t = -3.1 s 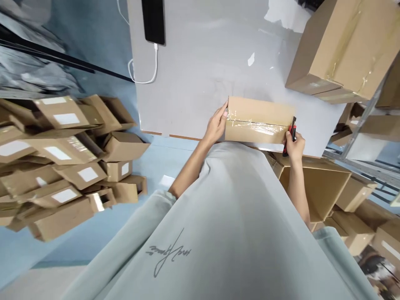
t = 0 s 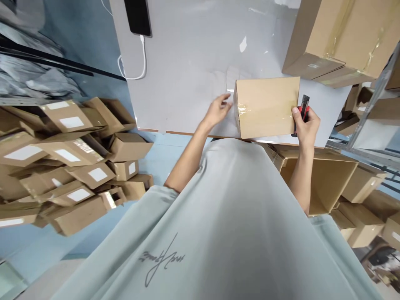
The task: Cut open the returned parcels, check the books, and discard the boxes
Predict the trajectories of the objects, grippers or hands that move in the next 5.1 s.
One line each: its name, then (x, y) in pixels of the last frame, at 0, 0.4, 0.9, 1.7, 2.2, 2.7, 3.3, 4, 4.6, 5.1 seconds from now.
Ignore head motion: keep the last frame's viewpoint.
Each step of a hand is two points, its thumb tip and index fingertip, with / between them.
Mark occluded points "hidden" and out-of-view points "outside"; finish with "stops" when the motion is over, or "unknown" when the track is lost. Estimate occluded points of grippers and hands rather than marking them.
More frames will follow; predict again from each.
small taped cardboard box: (266, 107) (264, 107) (261, 108) (261, 107) (262, 110) (269, 107) (261, 103) (262, 107) (244, 108) (234, 110)
red and black utility knife: (302, 113) (304, 119) (236, 111) (235, 120) (248, 144) (302, 134) (306, 113) (298, 130) (296, 118) (278, 131)
right hand: (294, 106)/(292, 115) (293, 114)/(293, 116) (235, 114)/(245, 102) (241, 132)/(247, 120) (250, 150)/(256, 136) (298, 137)/(300, 128) (294, 118)/(294, 106) (296, 134)/(293, 129) (292, 123)/(295, 117) (274, 110)/(268, 114)

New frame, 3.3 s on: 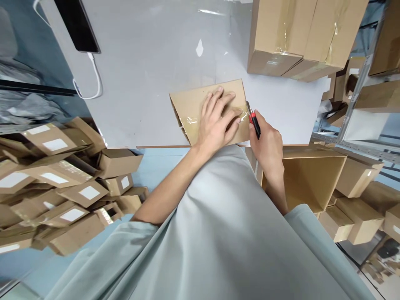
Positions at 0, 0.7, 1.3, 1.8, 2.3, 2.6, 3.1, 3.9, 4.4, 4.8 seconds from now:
small taped cardboard box: (209, 112) (211, 116) (193, 119) (195, 120) (208, 111) (207, 111) (204, 112) (202, 111) (208, 111) (206, 106)
red and black utility knife: (254, 121) (253, 139) (266, 120) (258, 123) stops
left hand: (244, 121)/(242, 110) (244, 124)/(245, 113) (194, 131)/(193, 110) (149, 135)/(146, 116) (153, 108)/(166, 104) (154, 106)/(166, 107) (169, 135)/(168, 135) (184, 142)/(183, 145) (223, 125)/(225, 119) (235, 122)/(230, 123)
right hand: (249, 125)/(252, 110) (255, 143)/(256, 135) (265, 126)/(269, 118) (242, 114)/(240, 118) (239, 114)/(240, 117) (240, 114)/(247, 111) (230, 94)/(235, 86) (210, 112)/(218, 87) (247, 125)/(247, 118) (242, 126)/(242, 117)

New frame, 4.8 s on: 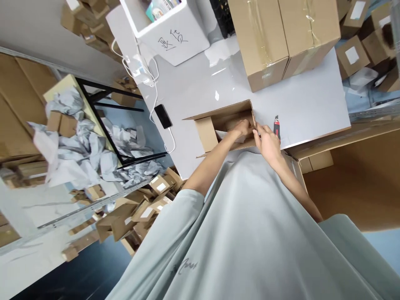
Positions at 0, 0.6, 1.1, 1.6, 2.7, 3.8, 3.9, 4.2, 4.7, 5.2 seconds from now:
small taped cardboard box: (226, 127) (228, 131) (207, 130) stops
small peach-colored book: (253, 122) (234, 124) (205, 132) (181, 133) (206, 134) (215, 120) (219, 124) (221, 123) (221, 123) (225, 120)
left hand: (253, 131)/(250, 132) (232, 130)/(232, 134) (189, 143)/(190, 138) (165, 156)/(184, 147) (165, 160)/(163, 147) (197, 157)/(195, 144) (186, 157)/(184, 141) (166, 157)/(175, 144) (163, 156)/(172, 143) (165, 150)/(172, 140)
right hand: (255, 130)/(254, 123) (252, 127)/(251, 122) (221, 127)/(226, 132) (185, 151)/(200, 142) (173, 155)/(190, 144) (187, 146)/(194, 136) (190, 141)/(198, 133) (190, 141)/(197, 132) (182, 142)/(192, 132) (184, 138)/(194, 127)

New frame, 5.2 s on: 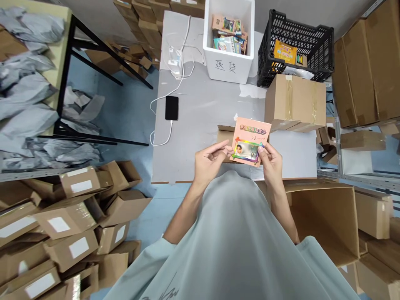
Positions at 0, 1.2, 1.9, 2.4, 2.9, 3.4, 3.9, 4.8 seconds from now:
small taped cardboard box: (238, 142) (238, 142) (238, 142) (238, 142) (238, 142) (245, 147) (213, 160) outside
small peach-colored book: (249, 142) (247, 133) (246, 154) (233, 143) (226, 33) stops
left hand: (232, 149)/(230, 142) (242, 153)/(242, 147) (234, 150)/(234, 154) (229, 141)/(227, 136) (194, 74)/(189, 63) (217, 150)/(213, 152) (183, 183)/(183, 180) outside
right hand: (258, 146)/(252, 140) (244, 147)/(247, 137) (251, 155)/(251, 152) (237, 148)/(240, 131) (265, 102)/(262, 99) (270, 156)/(263, 157) unknown

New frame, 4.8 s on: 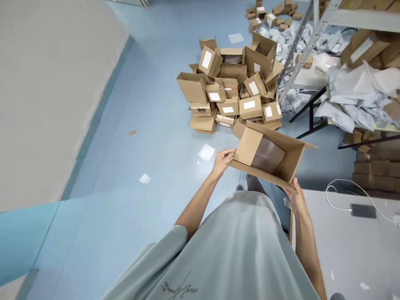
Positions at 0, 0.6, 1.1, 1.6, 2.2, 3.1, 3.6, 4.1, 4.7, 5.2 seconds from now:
small taped cardboard box: (267, 156) (231, 94) (225, 63) (218, 51) hidden hidden hidden hidden hidden hidden
left hand: (236, 154)/(237, 151) (204, 104)/(206, 107) (204, 75)/(205, 76) (213, 66)/(216, 71) (296, 191)/(294, 184) outside outside outside outside outside
right hand: (294, 177)/(285, 172) (255, 104)/(250, 110) (252, 78)/(250, 85) (249, 80)/(246, 86) (297, 200)/(291, 191) outside outside outside outside outside

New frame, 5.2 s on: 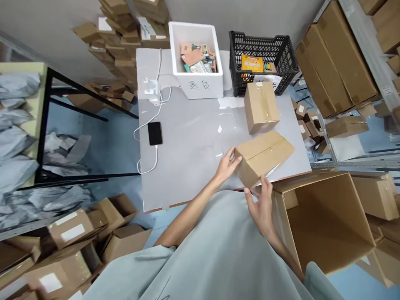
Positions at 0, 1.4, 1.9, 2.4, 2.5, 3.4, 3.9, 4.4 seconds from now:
taped cardboard box with white labels: (263, 157) (222, 162) (224, 169) (223, 161) (223, 161) (220, 164) stops
left hand: (242, 157)/(238, 147) (204, 189)/(196, 176) (198, 166)/(193, 159) (209, 186)/(203, 178) (213, 188)/(207, 180) (198, 176)/(195, 168) (202, 185)/(202, 178) (194, 175)/(191, 170)
right hand: (246, 189)/(260, 172) (245, 171)/(249, 162) (241, 157)/(242, 149) (245, 173)/(246, 167) (243, 175)/(245, 167) (241, 165)/(241, 156) (244, 174)/(244, 169) (248, 163)/(247, 157)

